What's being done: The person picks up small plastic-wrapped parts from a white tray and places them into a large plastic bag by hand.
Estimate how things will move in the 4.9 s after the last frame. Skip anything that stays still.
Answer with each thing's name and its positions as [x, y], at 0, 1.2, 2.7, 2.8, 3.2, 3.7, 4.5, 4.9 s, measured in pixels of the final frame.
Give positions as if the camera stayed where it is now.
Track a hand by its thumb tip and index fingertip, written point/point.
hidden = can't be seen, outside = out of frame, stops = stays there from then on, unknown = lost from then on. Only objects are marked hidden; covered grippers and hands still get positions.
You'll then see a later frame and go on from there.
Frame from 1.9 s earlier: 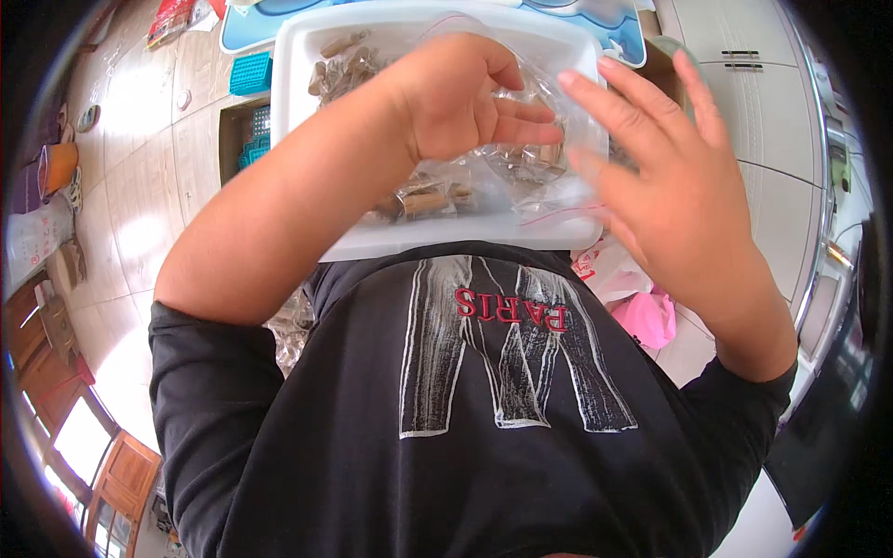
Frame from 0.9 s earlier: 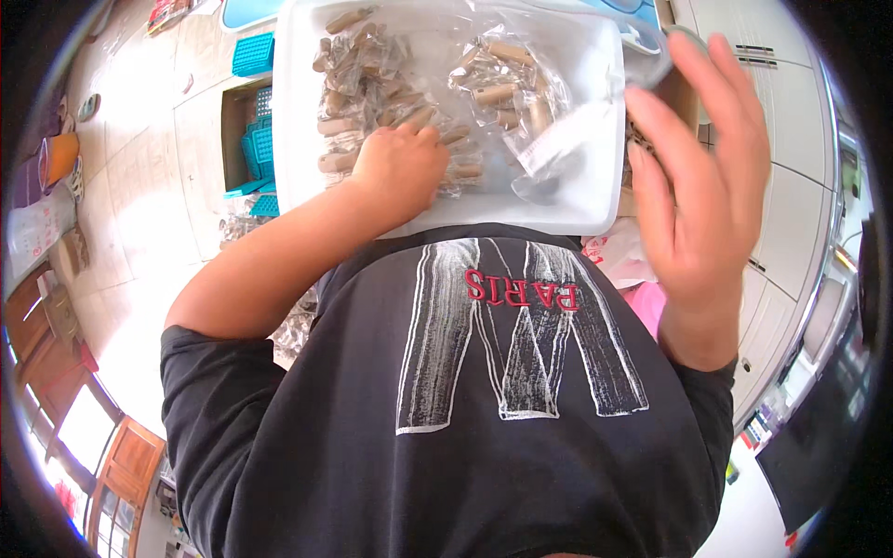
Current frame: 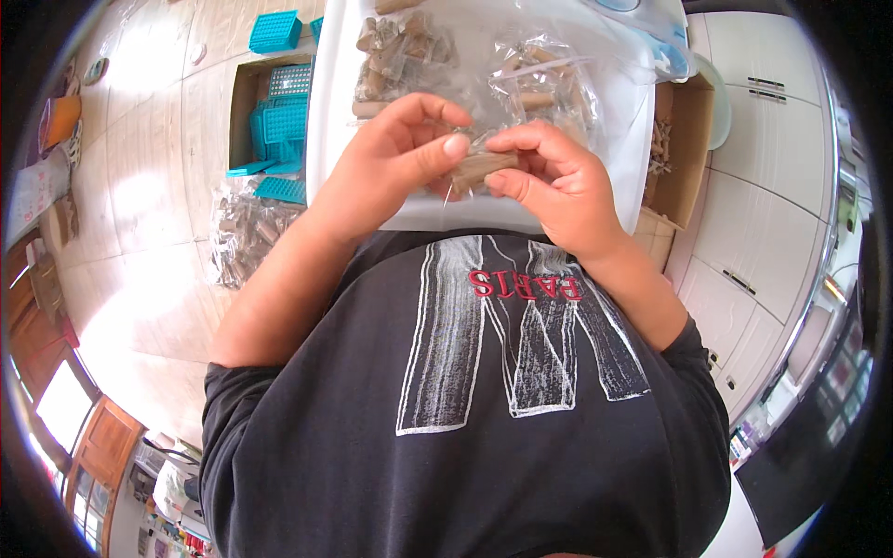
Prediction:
large clear zip bag: [547, 89] [557, 101] [579, 102] stops
handful of wrapped brown cylinders: [402, 53] [402, 53] [390, 65] [442, 72] [558, 105] hidden hidden hidden
handful of wrapped brown cylinders: [384, 93] [384, 93] [384, 93] [384, 93] [384, 93] [384, 93] [425, 108] [424, 109]
left hand: [465, 146]/[464, 130] [527, 65]/[527, 56] [367, 39]/outside [423, 29]/outside [578, 69]/[574, 60] [431, 38]/[429, 18] [441, 155]/[461, 89] [423, 151]/[452, 91]
right hand: [489, 183]/[491, 146] [560, 155]/[550, 143] [552, 208]/[565, 188] [551, 210]/[566, 191] [550, 220]/[564, 205] [654, 150]/[672, 145] [604, 183]/[629, 167] [590, 198]/[615, 185]

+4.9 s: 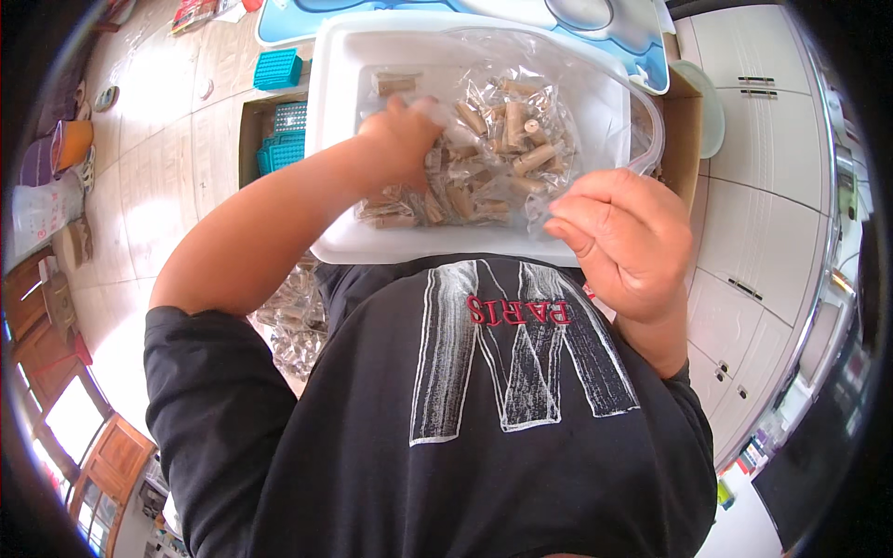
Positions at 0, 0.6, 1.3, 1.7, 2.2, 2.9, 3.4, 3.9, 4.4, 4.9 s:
large clear zip bag: [541, 133] [538, 134] [544, 123] [535, 137] [544, 128] [530, 135] [521, 134] [532, 141] [549, 130] [555, 131]
handful of wrapped brown cylinders: [412, 146] [396, 151] [349, 108] [464, 132] hidden hidden hidden hidden hidden hidden
handful of wrapped brown cylinders: [391, 209] [391, 209] [391, 209] [391, 209] [391, 209] [390, 159] [378, 159] [443, 143] hidden hidden
small bunch of wrapped brown cylinders: [472, 199] [472, 199] [472, 199] [472, 199] [472, 199] [472, 199] [472, 199] [472, 199] [472, 199] [473, 174]
left hand: [413, 187]/[438, 127] [414, 172]/[419, 127] [323, 71]/[394, 22] [515, 53]/[519, 81] [452, 67]/[456, 77] [394, 214]/[420, 155] [379, 177]/[398, 145] [468, 83]/[491, 94] [429, 174]/[426, 146] [473, 201]/[483, 157]
right hand: [548, 225]/[566, 211] [545, 226]/[561, 214] [537, 230]/[553, 216] [511, 272]/[517, 253] [606, 187]/[618, 178] [558, 220]/[574, 204] [547, 229]/[560, 215] [532, 242]/[538, 228] [628, 170]/[645, 162] [632, 157]/[646, 153]

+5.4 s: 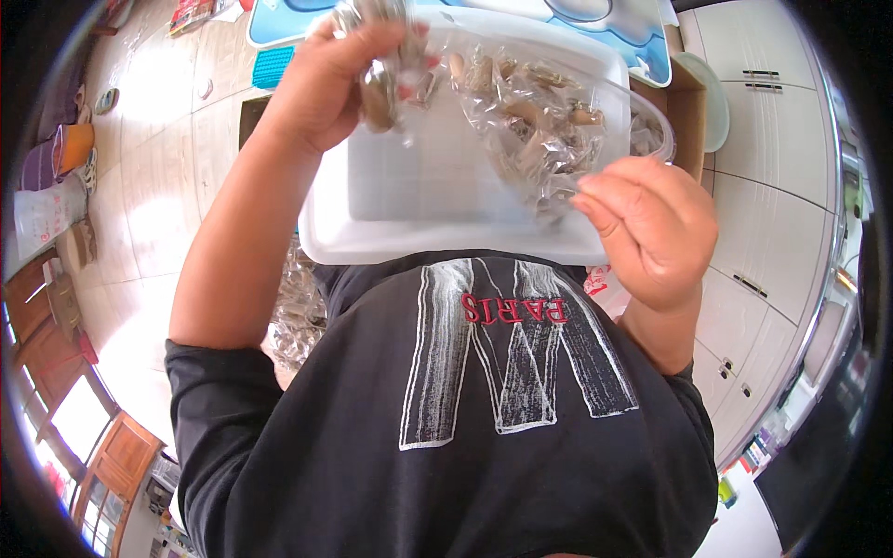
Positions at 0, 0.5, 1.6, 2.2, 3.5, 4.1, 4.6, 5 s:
large clear zip bag: [541, 128] [565, 122] [528, 128] [529, 116] [529, 119] [523, 111] [520, 120] [528, 115]
small bunch of wrapped brown cylinders: [384, 70] [533, 135] hidden hidden hidden hidden hidden hidden
wrapped brown cylinder: [423, 89] [423, 89] [423, 89] [423, 89] [419, 79] [399, 37] [423, 86] [388, 36]
wrapped brown cylinder: [377, 72] [377, 72] [377, 72] [377, 72] [371, 71] [384, 38] stops
left hand: [407, 37]/[412, 26] [547, 169]/[545, 85] [463, 47]/[476, 39] [406, 140]/[400, 141] [414, 93]/[410, 76] [388, 42]/[391, 33] [424, 93]/[419, 77] [399, 58]/[370, 46]
right hand: [578, 200]/[598, 184] [564, 208]/[580, 194] [547, 222]/[561, 207] [561, 205]/[577, 188] [546, 218]/[561, 205] [537, 214]/[553, 199] [537, 224]/[549, 205] [543, 220]/[555, 204]

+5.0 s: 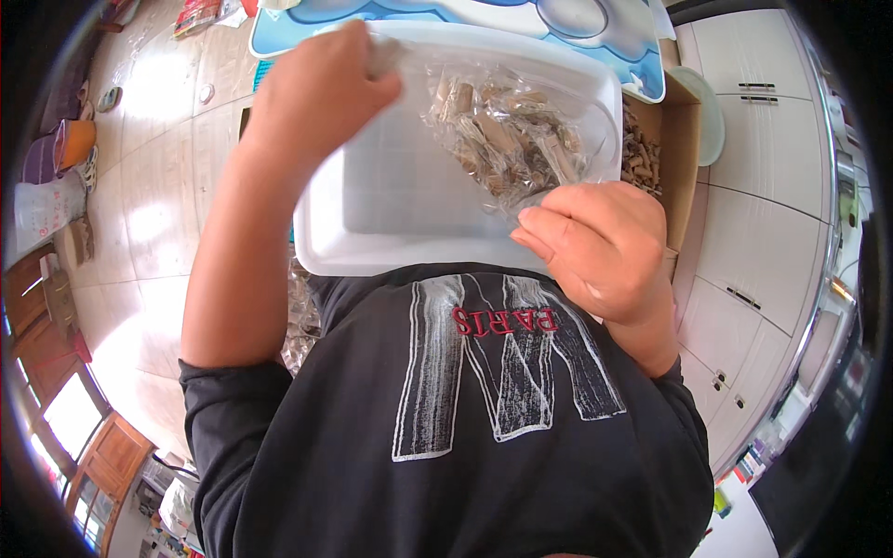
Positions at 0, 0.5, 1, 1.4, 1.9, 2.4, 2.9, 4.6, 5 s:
large clear zip bag: [513, 137] [517, 143] [504, 171] [504, 171] [504, 171] [504, 171] [504, 171] [567, 153] [609, 154]
wrapped brown cylinder: [377, 53] [426, 74] [488, 108] [515, 146] [524, 144] [544, 127] [552, 139] hidden hidden
left hand: [393, 76]/[366, 64] [485, 81]/[466, 86] [443, 74]/[444, 83] [469, 115]/[472, 96] [499, 155]/[500, 118] [540, 168]/[532, 112] [550, 162]/[549, 114] [531, 90]/[510, 91] [591, 178]/[544, 93]
right hand: [528, 238]/[540, 223] [512, 239]/[519, 221] [528, 166]/[563, 119] [516, 161]/[527, 126] [532, 161]/[524, 146] [570, 137]/[529, 117] [546, 159]/[511, 141] [719, 180]/[729, 163] [691, 99]/[716, 51]

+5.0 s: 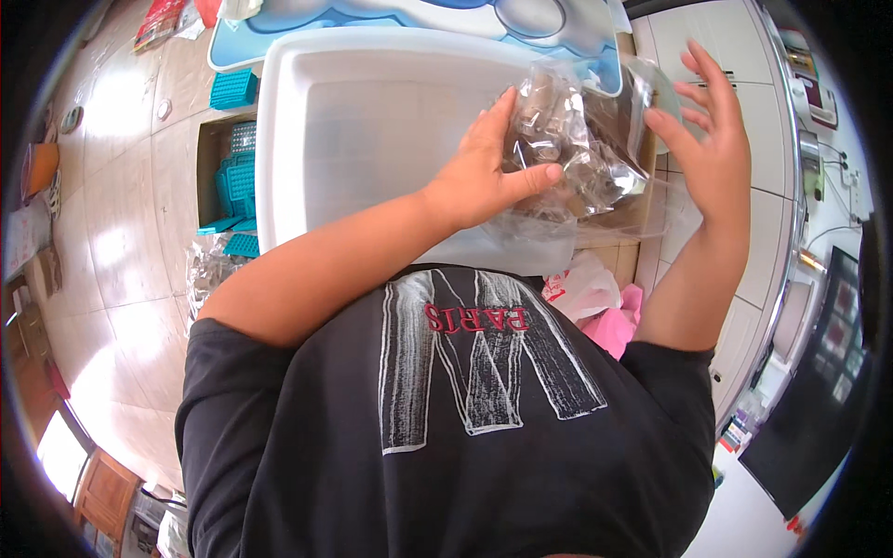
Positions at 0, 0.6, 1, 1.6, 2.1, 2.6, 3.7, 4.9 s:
large clear zip bag: [575, 153] [567, 170] [575, 182] [583, 196] [435, 235] [446, 267] [378, 309] [434, 282]
left hand: [557, 177]/[509, 95] [503, 273]/[531, 223] [545, 268]/[578, 236] [451, 231]/[443, 216] [308, 304]/[324, 293] [281, 334]/[283, 325] [339, 351]/[344, 345] [331, 293]/[332, 260]
right hand: [658, 98]/[685, 52] [657, 101]/[654, 100] [658, 88]/[656, 89] [686, 109]/[687, 113] [582, 270]/[586, 272] [603, 288]/[603, 281] [381, 325]/[369, 311] [827, 400]/[832, 383]

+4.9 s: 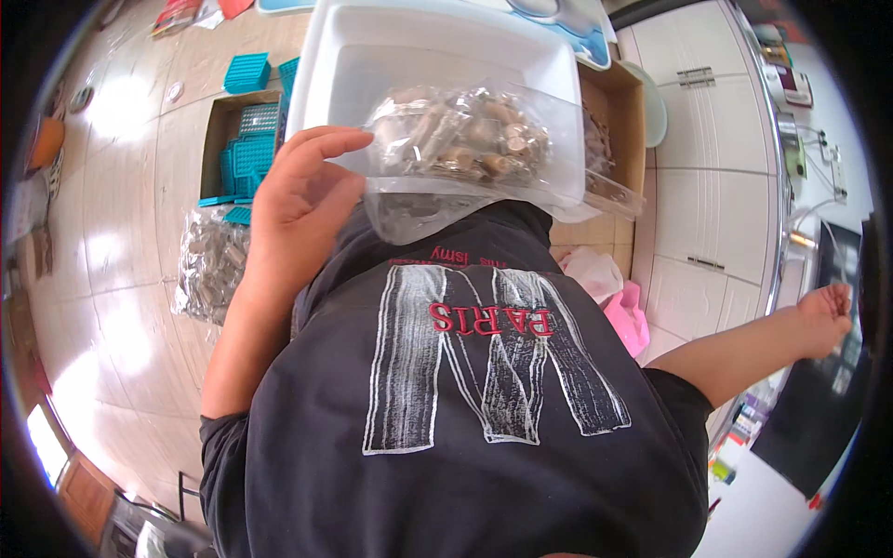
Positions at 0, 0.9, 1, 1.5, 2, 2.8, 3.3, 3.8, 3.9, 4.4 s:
large clear zip bag: [467, 151] [486, 155] [489, 155] [491, 151] [474, 161] [466, 174] [465, 175] [459, 178] [458, 176] [444, 172]
left hand: [355, 185]/[363, 143] [322, 180]/[329, 165] [319, 180]/[324, 164] [302, 178]/[303, 158] [301, 232]/[299, 221] [312, 241]/[306, 245] [303, 238]/[300, 255] [308, 249]/[299, 256] [314, 246]/[302, 246] [281, 200]/[272, 165]
right hand: [847, 312]/[847, 295] [597, 201]/[601, 172] [594, 203]/[601, 175] [601, 191]/[602, 183] [603, 231]/[608, 225] [600, 248]/[599, 257] [595, 243]/[606, 260] [583, 251]/[600, 260] [584, 251]/[601, 251] [603, 235]/[606, 226]

